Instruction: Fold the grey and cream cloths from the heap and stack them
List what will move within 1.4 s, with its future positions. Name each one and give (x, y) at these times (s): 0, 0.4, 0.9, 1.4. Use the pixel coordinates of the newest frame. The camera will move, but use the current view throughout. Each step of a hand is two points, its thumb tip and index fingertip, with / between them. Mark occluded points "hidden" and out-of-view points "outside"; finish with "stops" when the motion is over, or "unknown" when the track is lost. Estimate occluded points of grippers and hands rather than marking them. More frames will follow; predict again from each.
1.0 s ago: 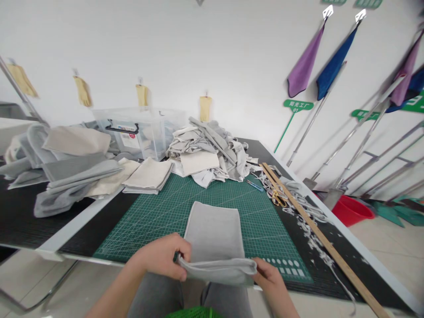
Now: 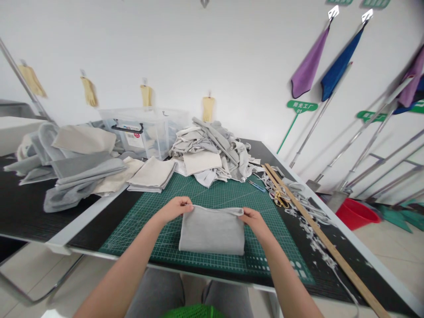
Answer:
grey cloth: (212, 231) (212, 231) (204, 234) (212, 217)
left hand: (194, 208)/(190, 210) (194, 209)/(194, 208) (193, 203)/(196, 199) (214, 246)/(224, 229)
right hand: (238, 215)/(237, 217) (234, 215)/(233, 207) (228, 223)/(231, 223) (223, 230)/(226, 236)

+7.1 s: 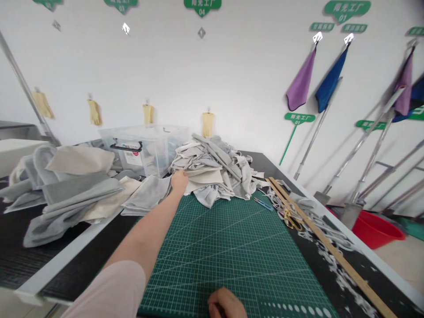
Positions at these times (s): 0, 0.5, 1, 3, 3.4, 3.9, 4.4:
cream cloth: (202, 178) (198, 172) (184, 198) (207, 243) (207, 242) (207, 241) (217, 255)
left hand: (184, 174)/(185, 174) (188, 143)/(190, 144) (190, 134)/(194, 136) unknown

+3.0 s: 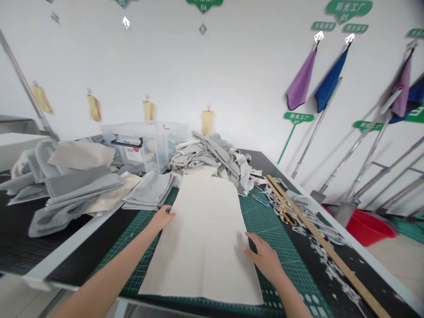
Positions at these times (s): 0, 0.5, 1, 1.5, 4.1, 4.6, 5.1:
cream cloth: (205, 235) (205, 234) (205, 233) (214, 246) (223, 242) stops
right hand: (247, 246)/(246, 234) (252, 234)/(249, 229) (236, 235)/(242, 220) (255, 251)/(252, 239) (288, 268)/(281, 264) unknown

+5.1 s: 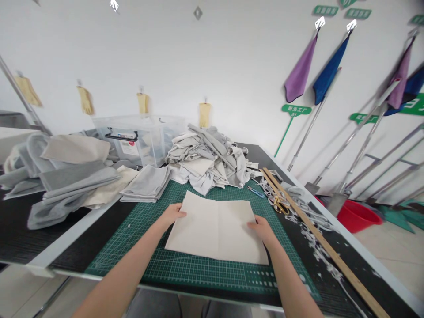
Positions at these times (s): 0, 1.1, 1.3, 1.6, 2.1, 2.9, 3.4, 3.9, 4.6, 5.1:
cream cloth: (218, 229) (236, 247) (232, 248) (231, 254) (231, 246) (227, 238) (224, 247) (221, 245) (219, 251) (221, 236)
left hand: (189, 214)/(190, 211) (197, 213)/(194, 209) (189, 216)/(185, 218) (193, 212)/(194, 210) (218, 222)/(223, 212) (192, 276)/(200, 278) (165, 283)/(175, 270) (173, 265)/(184, 248) unknown
right hand: (249, 224)/(246, 220) (294, 245)/(295, 242) (282, 228)/(281, 223) (287, 244)/(279, 230) unknown

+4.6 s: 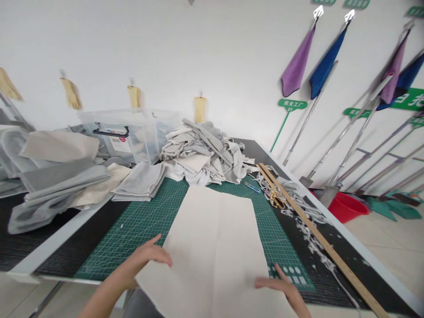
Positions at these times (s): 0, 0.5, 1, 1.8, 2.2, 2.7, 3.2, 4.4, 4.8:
cream cloth: (216, 248) (217, 235) (216, 228) stops
right hand: (264, 288)/(257, 285) (275, 255)/(268, 253) (249, 216)/(249, 221) (251, 219)/(252, 225) stops

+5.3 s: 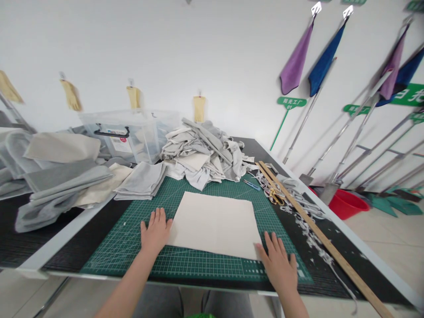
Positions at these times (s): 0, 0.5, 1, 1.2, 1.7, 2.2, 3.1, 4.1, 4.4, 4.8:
cream cloth: (216, 224) (216, 224) (218, 235) (213, 238) (224, 234) (221, 247) (227, 228) (226, 228) stops
left hand: (170, 219)/(164, 208) (174, 242)/(184, 231) (207, 282)/(209, 285) (218, 299)/(220, 297) (176, 242)/(189, 229) (196, 244)/(203, 240) (201, 226)/(200, 230) (199, 225)/(197, 229) (196, 227)/(195, 235) (200, 219)/(197, 225)
right hand: (257, 246)/(265, 231) (259, 258)/(259, 240) (217, 284)/(210, 266) (219, 290)/(211, 284) (253, 275)/(249, 270) (249, 280)/(243, 264) (252, 245)/(250, 249) (250, 245)/(253, 250) (252, 246)/(252, 253) (250, 236)/(251, 240)

